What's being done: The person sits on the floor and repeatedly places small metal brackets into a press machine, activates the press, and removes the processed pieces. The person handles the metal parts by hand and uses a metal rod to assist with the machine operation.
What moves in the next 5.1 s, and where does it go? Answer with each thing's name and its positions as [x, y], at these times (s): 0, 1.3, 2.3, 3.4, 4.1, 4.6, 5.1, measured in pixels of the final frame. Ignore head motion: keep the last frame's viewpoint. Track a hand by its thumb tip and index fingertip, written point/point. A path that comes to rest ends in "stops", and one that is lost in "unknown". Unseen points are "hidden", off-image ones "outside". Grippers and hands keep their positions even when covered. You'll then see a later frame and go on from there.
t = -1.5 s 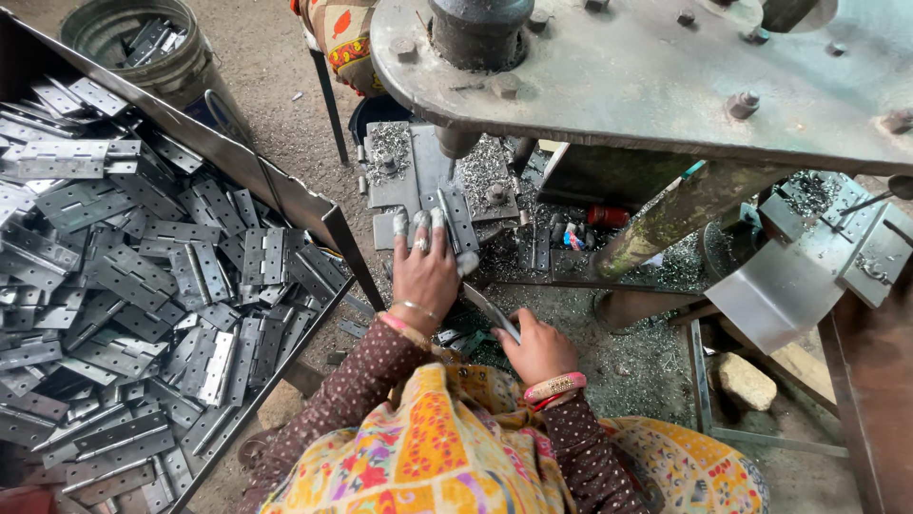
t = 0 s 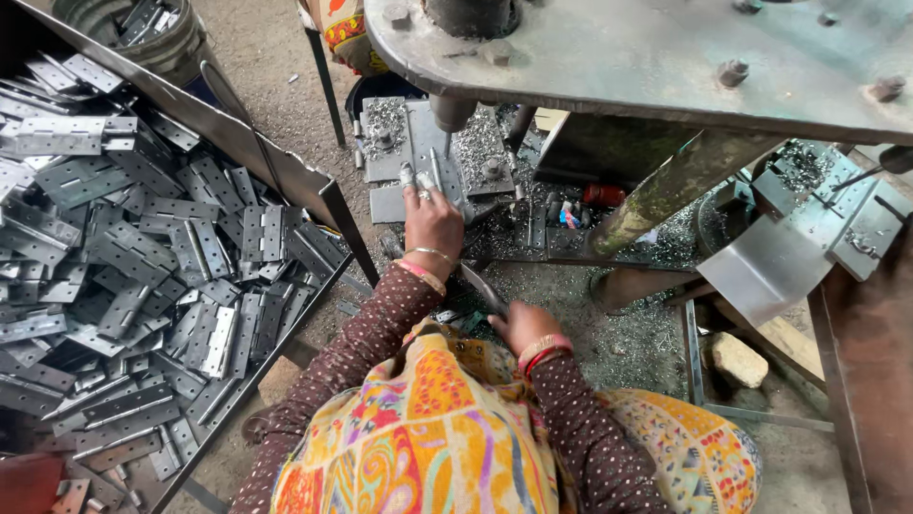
bent metal press lever: [482, 290] [485, 304] [484, 284] [500, 292] [493, 306] [493, 297] [497, 291]
perforated steel hinge: [439, 178] [435, 148] [434, 117] stops
perforated steel hinge: hidden hidden hidden [389, 180] [445, 176] [444, 164] [438, 143]
left hand: [449, 206]/[433, 194] [446, 192]/[435, 185] [292, 270]/[274, 260] [404, 216]/[394, 176] [448, 216]/[441, 192] [446, 198]/[441, 172] [442, 190]/[438, 181]

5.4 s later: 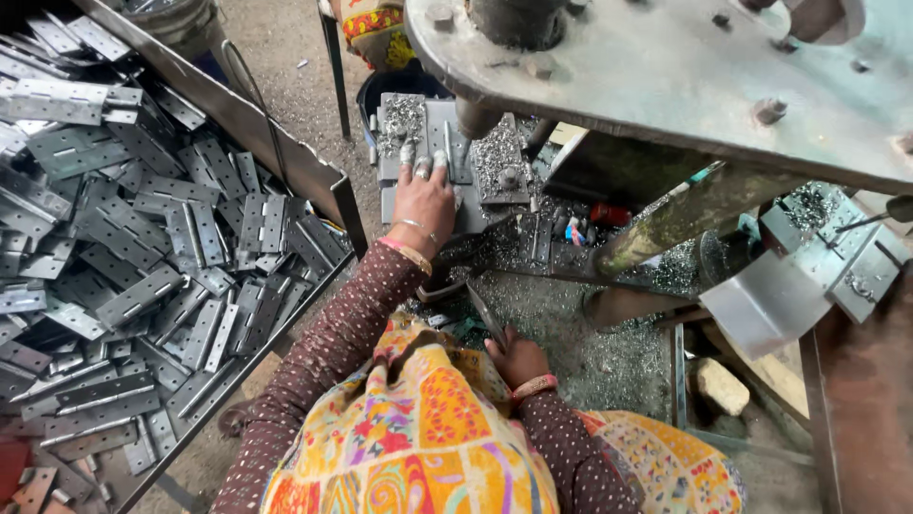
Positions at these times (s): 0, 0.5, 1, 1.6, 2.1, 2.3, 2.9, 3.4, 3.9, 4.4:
perforated steel hinge: [447, 148] [446, 140] [470, 242] [445, 206] [451, 192] [450, 193] [450, 173] [446, 163] [446, 141] [449, 142]
left hand: [448, 207]/[442, 200] [443, 191]/[445, 188] [465, 268]/[465, 244] [429, 220]/[424, 187] [453, 226]/[446, 197] [452, 228]/[445, 206] [451, 210]/[445, 197] [448, 197]/[442, 185] [451, 198]/[446, 190] [306, 253]/[288, 233]
right hand: [486, 347]/[502, 344] [484, 346]/[502, 344] [493, 335]/[520, 333] [493, 337]/[518, 340] [491, 341]/[513, 341] [486, 347]/[502, 348] [485, 346]/[503, 343] [485, 346]/[502, 347] [492, 343]/[512, 342] [500, 338]/[525, 343]

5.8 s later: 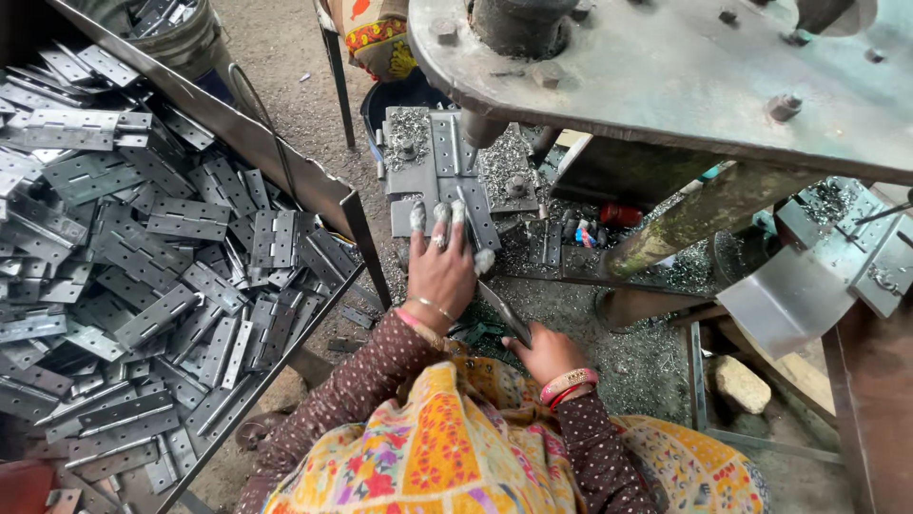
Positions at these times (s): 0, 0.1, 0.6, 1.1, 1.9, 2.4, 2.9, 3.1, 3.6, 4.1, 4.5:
perforated steel hinge: [468, 214] [465, 205] [464, 184] [461, 192] [455, 172] [457, 150] [457, 148] [455, 155] [472, 240] [426, 205] [455, 195]
left hand: [467, 263]/[460, 246] [461, 248]/[457, 222] [464, 227]/[456, 209] [463, 233]/[453, 216] [458, 216]/[449, 209] [459, 203]/[450, 197] [452, 200]/[451, 197] [455, 199]/[454, 191] [462, 254]/[465, 247] [437, 237]/[415, 215] [462, 231]/[454, 199]
right hand: [505, 340]/[531, 340] [506, 342]/[529, 343] [504, 342]/[525, 346] [501, 349]/[515, 355] [501, 345]/[522, 345] [502, 341]/[519, 341] [500, 352]/[518, 349] [505, 350]/[525, 353] [503, 341]/[531, 338] stops

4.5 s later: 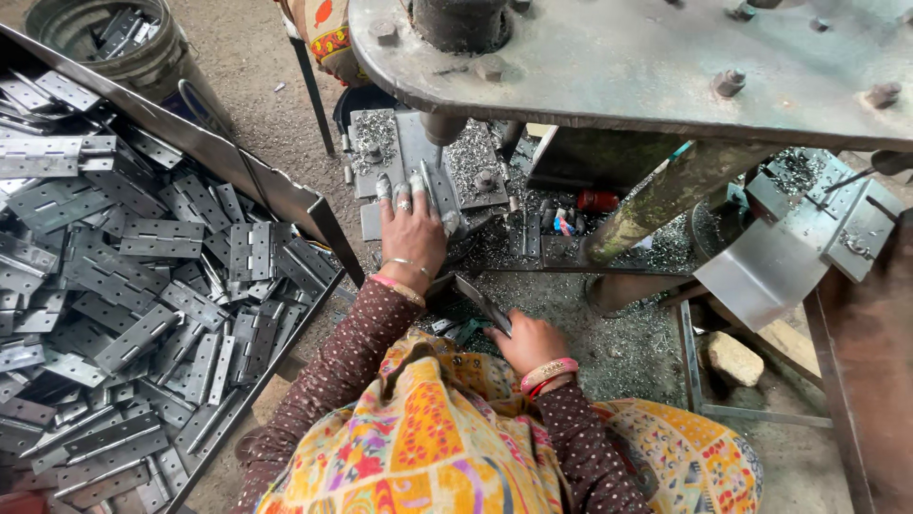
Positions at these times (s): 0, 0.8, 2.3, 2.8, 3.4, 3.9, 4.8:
bent metal press lever: [482, 304] [481, 312] [482, 279] [494, 269] [473, 290] [434, 290] [539, 306]
perforated steel hinge: [431, 191] [431, 168] [441, 133] stops
left hand: [437, 226]/[426, 195] [431, 213]/[426, 200] [395, 338]/[399, 322] [456, 359]/[454, 352] [497, 355]/[489, 361] [459, 356]/[453, 350] [331, 299]/[316, 271]
right hand: [489, 333]/[513, 331] [483, 339]/[504, 338] [491, 312]/[508, 303] [504, 303]/[511, 286] [488, 315]/[490, 297] [443, 341]/[457, 312] [558, 332]/[564, 314]

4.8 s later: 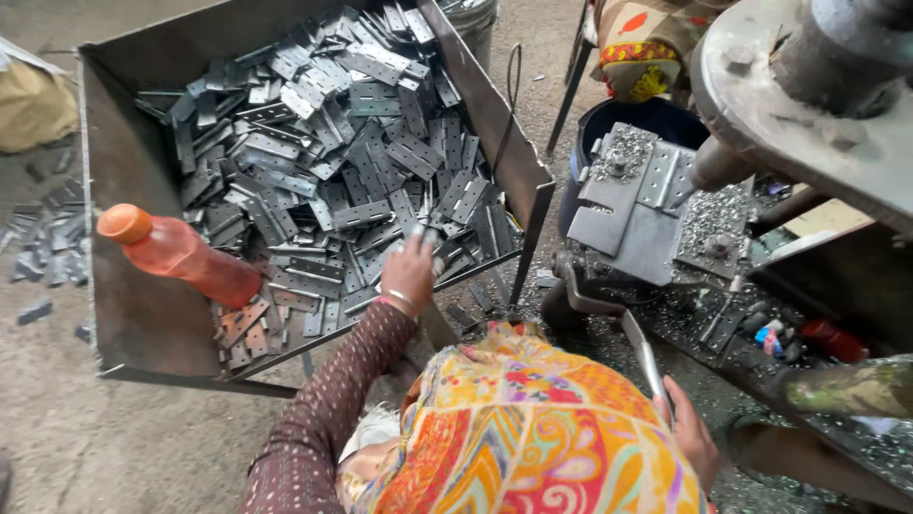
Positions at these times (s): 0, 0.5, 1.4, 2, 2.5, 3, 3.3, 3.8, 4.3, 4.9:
bent metal press lever: [645, 360] [616, 328] [612, 325] [611, 330] [598, 320] [588, 333] [589, 338] [597, 330] stops
perforated steel hinge: hidden hidden [368, 222] [548, 196] [590, 202] [592, 197] [596, 177] [602, 156] [605, 138] [599, 220]
left hand: [432, 265]/[428, 234] [367, 208]/[358, 208] [359, 194]/[369, 192] [534, 225]/[537, 187] [587, 234]/[586, 199] [586, 234]/[583, 208] [585, 218]/[585, 194] [586, 201]/[587, 183] [587, 189]/[585, 180] [585, 265]/[588, 236]
right hand: [657, 398]/[671, 381] [643, 370]/[644, 352] [642, 362]/[640, 345] [637, 366]/[640, 346] [597, 360]/[620, 362] [585, 365]/[603, 367] [588, 365]/[607, 369] [594, 361]/[614, 369] [601, 355]/[625, 361] [600, 357]/[631, 355]

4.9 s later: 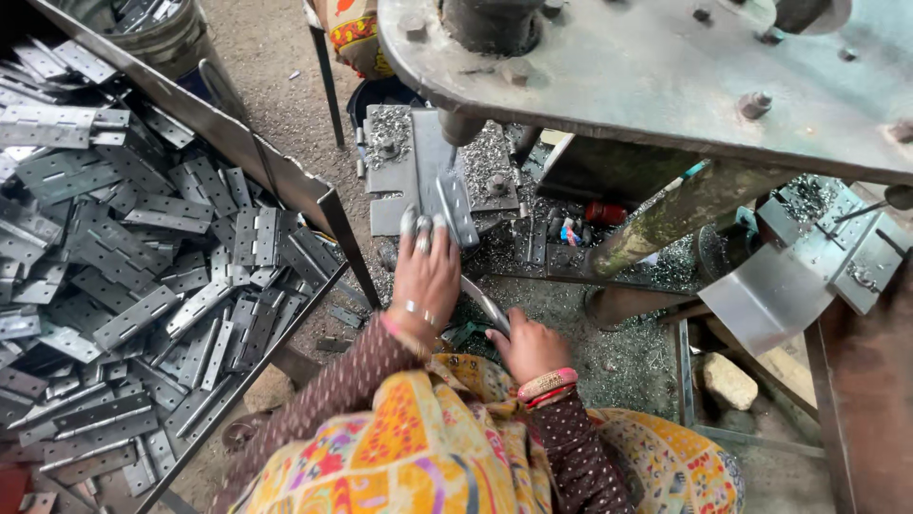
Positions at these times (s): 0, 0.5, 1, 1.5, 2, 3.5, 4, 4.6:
perforated steel hinge: [449, 211] [422, 199] [449, 224] [438, 197] [442, 192] [435, 144] stops
left hand: [449, 253]/[445, 227] [444, 229]/[452, 202] [446, 256]/[441, 226] [444, 227]/[434, 191] [441, 228]/[435, 200] [440, 198]/[438, 190] [371, 245]/[356, 230] [266, 256]/[225, 263]
right hand: [490, 332]/[514, 322] [489, 334]/[513, 319] [489, 338]/[514, 330] [485, 345]/[502, 344] [484, 349]/[498, 345] [497, 342]/[514, 340] [489, 329]/[509, 333] [494, 345]/[517, 348]

